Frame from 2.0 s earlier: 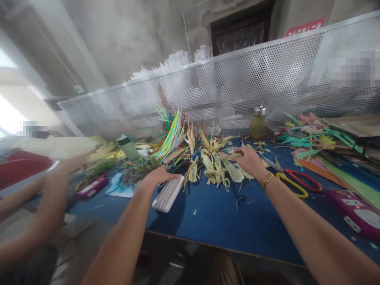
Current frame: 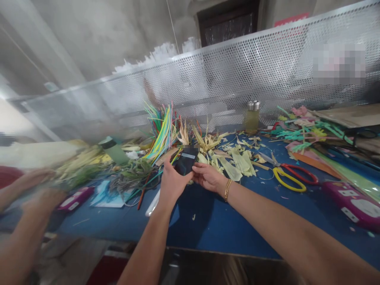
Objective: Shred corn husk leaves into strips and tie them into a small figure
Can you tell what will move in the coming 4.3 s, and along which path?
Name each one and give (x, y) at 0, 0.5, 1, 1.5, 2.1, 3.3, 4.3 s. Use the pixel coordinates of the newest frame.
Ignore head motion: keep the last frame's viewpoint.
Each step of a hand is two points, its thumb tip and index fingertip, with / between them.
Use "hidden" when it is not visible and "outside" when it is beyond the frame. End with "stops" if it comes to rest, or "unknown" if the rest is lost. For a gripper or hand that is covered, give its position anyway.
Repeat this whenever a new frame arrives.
pale green corn husk leaf: (233, 168) (233, 168) (233, 168) (233, 168) (233, 168) (242, 146) (240, 165)
black smartphone: (186, 162) (186, 165) (180, 171) (174, 178) (174, 176) (169, 183) (169, 183)
right hand: (191, 169)/(192, 166) (201, 181)/(197, 169) (207, 182)/(202, 171) (207, 182)/(201, 173) (206, 179)/(201, 172) (242, 152)/(240, 155) (241, 174)/(245, 170)

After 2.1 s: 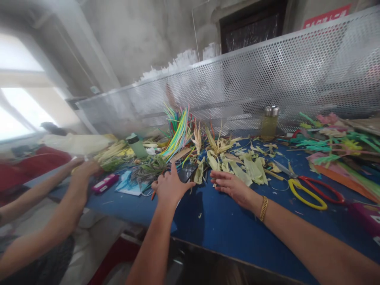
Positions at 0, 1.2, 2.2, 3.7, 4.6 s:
pale green corn husk leaf: (241, 173) (254, 153) (251, 171) (250, 164) (251, 157)
left hand: (194, 182)/(173, 163) (258, 161)/(246, 156) (238, 149)/(242, 150) (231, 146)/(236, 152) (246, 152)/(242, 154)
right hand: (215, 181)/(210, 174) (254, 159)/(252, 161) (251, 180)/(256, 177) (248, 172)/(253, 172) (251, 160)/(253, 161)

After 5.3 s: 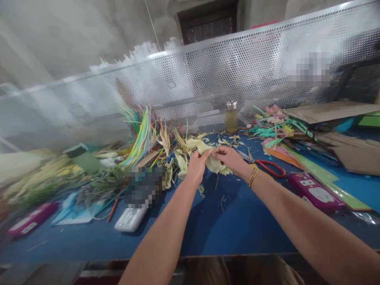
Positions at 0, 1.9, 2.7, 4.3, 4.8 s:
pale green corn husk leaf: (211, 158) (220, 161) (216, 152) (209, 161) (220, 161)
left hand: (212, 150)/(210, 151) (195, 147)/(197, 151) (224, 159)/(221, 159) (206, 149)/(203, 159) unknown
right hand: (211, 155)/(214, 157) (263, 132)/(266, 129) (217, 145)/(218, 150) (210, 156)/(214, 158) (238, 134)/(241, 137)

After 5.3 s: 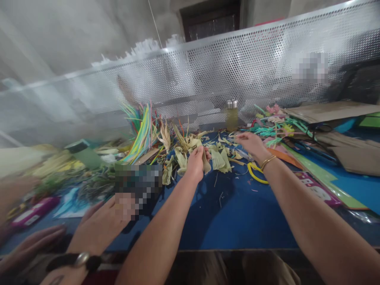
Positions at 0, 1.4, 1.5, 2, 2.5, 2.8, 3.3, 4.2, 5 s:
pale green corn husk leaf: (218, 158) (218, 158) (218, 158) (214, 146) (219, 152) (214, 156) (214, 156) (217, 158) (204, 151)
left hand: (202, 145)/(206, 150) (213, 163)/(211, 165) (216, 163)/(211, 167) (214, 158)/(211, 156) (220, 156)/(216, 156) (215, 151)/(213, 150) (214, 151)/(213, 152) (213, 151)/(216, 150) (206, 146)/(209, 148)

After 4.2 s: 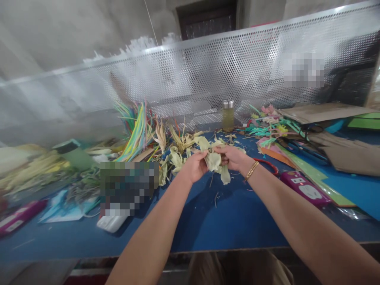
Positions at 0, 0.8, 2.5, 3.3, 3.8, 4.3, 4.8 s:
pale green corn husk leaf: (213, 158) (200, 151) (201, 149) (201, 152) (188, 153) (204, 156) (217, 165)
left hand: (209, 151)/(212, 150) (202, 147)/(204, 148) unknown
right hand: (212, 150)/(218, 151) (219, 147)/(224, 149) (207, 159)/(218, 159) (231, 133)/(236, 137) (267, 115)/(263, 123) (219, 138)/(219, 139) (218, 135)/(212, 141)

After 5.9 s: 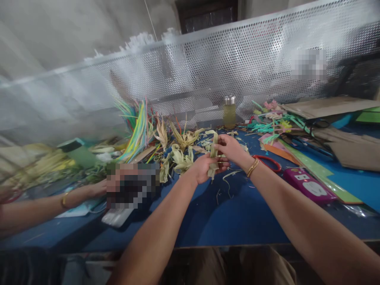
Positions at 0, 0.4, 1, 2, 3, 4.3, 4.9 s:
pale green corn husk leaf: (214, 153) (212, 157) (212, 158) (223, 146) (226, 145) (224, 143) (205, 130)
left hand: (221, 160)/(222, 154) (221, 156)/(219, 156) (220, 154)/(218, 156) (224, 156)/(229, 160) (222, 155)/(221, 158) (213, 153)/(210, 154) (202, 146)/(200, 147)
right hand: (214, 147)/(215, 145) (211, 148)/(215, 148) (208, 150)/(210, 151) (223, 132)/(222, 136) (230, 130)/(229, 133) (240, 124)/(241, 126) (234, 128)/(235, 131)

